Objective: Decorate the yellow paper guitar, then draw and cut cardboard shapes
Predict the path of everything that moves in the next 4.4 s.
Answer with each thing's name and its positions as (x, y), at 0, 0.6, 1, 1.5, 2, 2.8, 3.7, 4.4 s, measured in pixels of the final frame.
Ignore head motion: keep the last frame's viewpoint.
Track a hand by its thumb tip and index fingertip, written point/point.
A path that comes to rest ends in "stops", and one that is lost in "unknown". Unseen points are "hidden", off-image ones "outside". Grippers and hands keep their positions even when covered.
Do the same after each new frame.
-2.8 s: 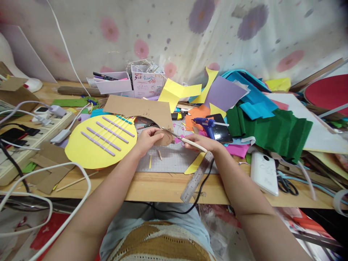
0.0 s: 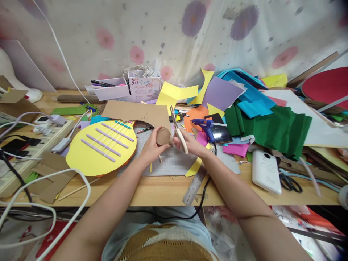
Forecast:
scissors with cream handles: (178, 131) (191, 145) (189, 148) (187, 147) (187, 147) (187, 147) (189, 148) (179, 141)
small round brown cardboard piece: (163, 136) (160, 137) (161, 141) (161, 141) (161, 141) (161, 142) (163, 144) (156, 128)
left hand: (170, 146)/(162, 127) (162, 148)/(162, 128) (160, 151)/(166, 131) (160, 151)/(166, 131) (160, 152)/(166, 132) (160, 152)/(166, 132) (162, 154)/(169, 134) (162, 133)/(148, 119)
right hand: (173, 141)/(178, 139) (198, 150)/(197, 157) (194, 154)/(194, 156) (192, 154)/(194, 156) (190, 153)/(194, 154) (189, 152)/(193, 155) (191, 155)/(196, 155) (174, 150)/(180, 150)

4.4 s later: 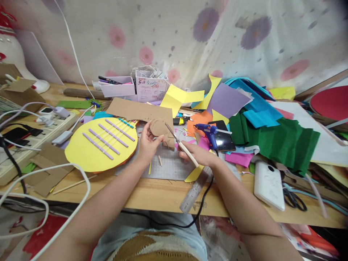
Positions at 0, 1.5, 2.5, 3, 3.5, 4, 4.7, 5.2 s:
small round brown cardboard piece: (159, 129) (164, 137) (163, 134) (166, 134) (166, 135) (166, 136) (166, 134) (167, 136)
left hand: (164, 134)/(151, 119) (168, 138)/(164, 134) (165, 137)/(158, 132) (164, 137)/(160, 127) (164, 136)/(162, 125) (163, 136)/(162, 124) (163, 137)/(161, 122) (161, 139)/(163, 125)

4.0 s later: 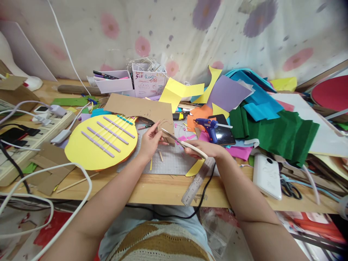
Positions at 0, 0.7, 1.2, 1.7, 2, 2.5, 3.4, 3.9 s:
left hand: (163, 132)/(162, 120) (164, 133)/(160, 118) (161, 135)/(163, 121) (162, 136)/(160, 122) (164, 135)/(160, 123) (165, 135)/(160, 125) (167, 135)/(161, 132) (168, 136)/(161, 134)
right hand: (183, 151)/(190, 153) (183, 152)/(188, 153) (191, 148)/(193, 153) (193, 153)/(193, 157) (193, 152)/(191, 158) (194, 150)/(187, 159) (191, 147)/(189, 154) (191, 146)/(187, 154)

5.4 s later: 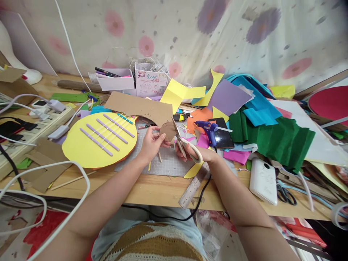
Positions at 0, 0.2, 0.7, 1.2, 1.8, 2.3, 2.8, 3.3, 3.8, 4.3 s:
left hand: (168, 134)/(160, 130) (169, 135)/(161, 133) (172, 138)/(163, 138) (173, 142)/(165, 142) (172, 141)/(166, 141) (171, 140)/(166, 140) (169, 136)/(163, 137) (165, 133)/(163, 132) (168, 131)/(159, 128) (174, 138)/(167, 132)
right hand: (187, 146)/(177, 155) (188, 146)/(178, 153) (191, 147)/(182, 158) (194, 145)/(185, 157) (191, 145)/(185, 154) (189, 145)/(185, 153) (190, 144)/(186, 152) (190, 145)/(186, 154) (185, 142)/(183, 151) (190, 144)/(183, 154)

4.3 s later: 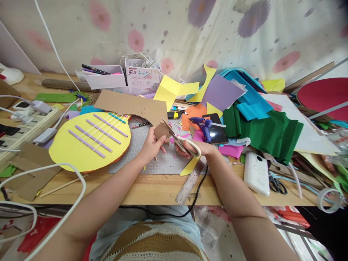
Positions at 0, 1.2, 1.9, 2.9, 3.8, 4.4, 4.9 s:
left hand: (169, 136)/(161, 131) (168, 140)/(163, 132) (166, 141)/(163, 133) (165, 140)/(161, 142) (164, 134)/(159, 138) (169, 137)/(164, 145) (167, 138)/(164, 145)
right hand: (185, 142)/(178, 152) (184, 143)/(185, 152) (186, 144)/(187, 152) (184, 145)/(185, 152) (185, 142)/(183, 151) (182, 145)/(182, 154) (182, 144)/(183, 151)

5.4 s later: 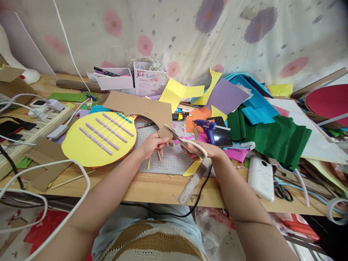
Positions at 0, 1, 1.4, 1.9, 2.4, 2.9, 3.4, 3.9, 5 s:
left hand: (171, 139)/(167, 144) (173, 141)/(168, 146) (171, 143)/(166, 147) (167, 132)/(163, 140) (170, 136)/(165, 143) (170, 136)/(163, 143) (169, 138)/(160, 143) (168, 132)/(162, 139) (168, 136)/(165, 139)

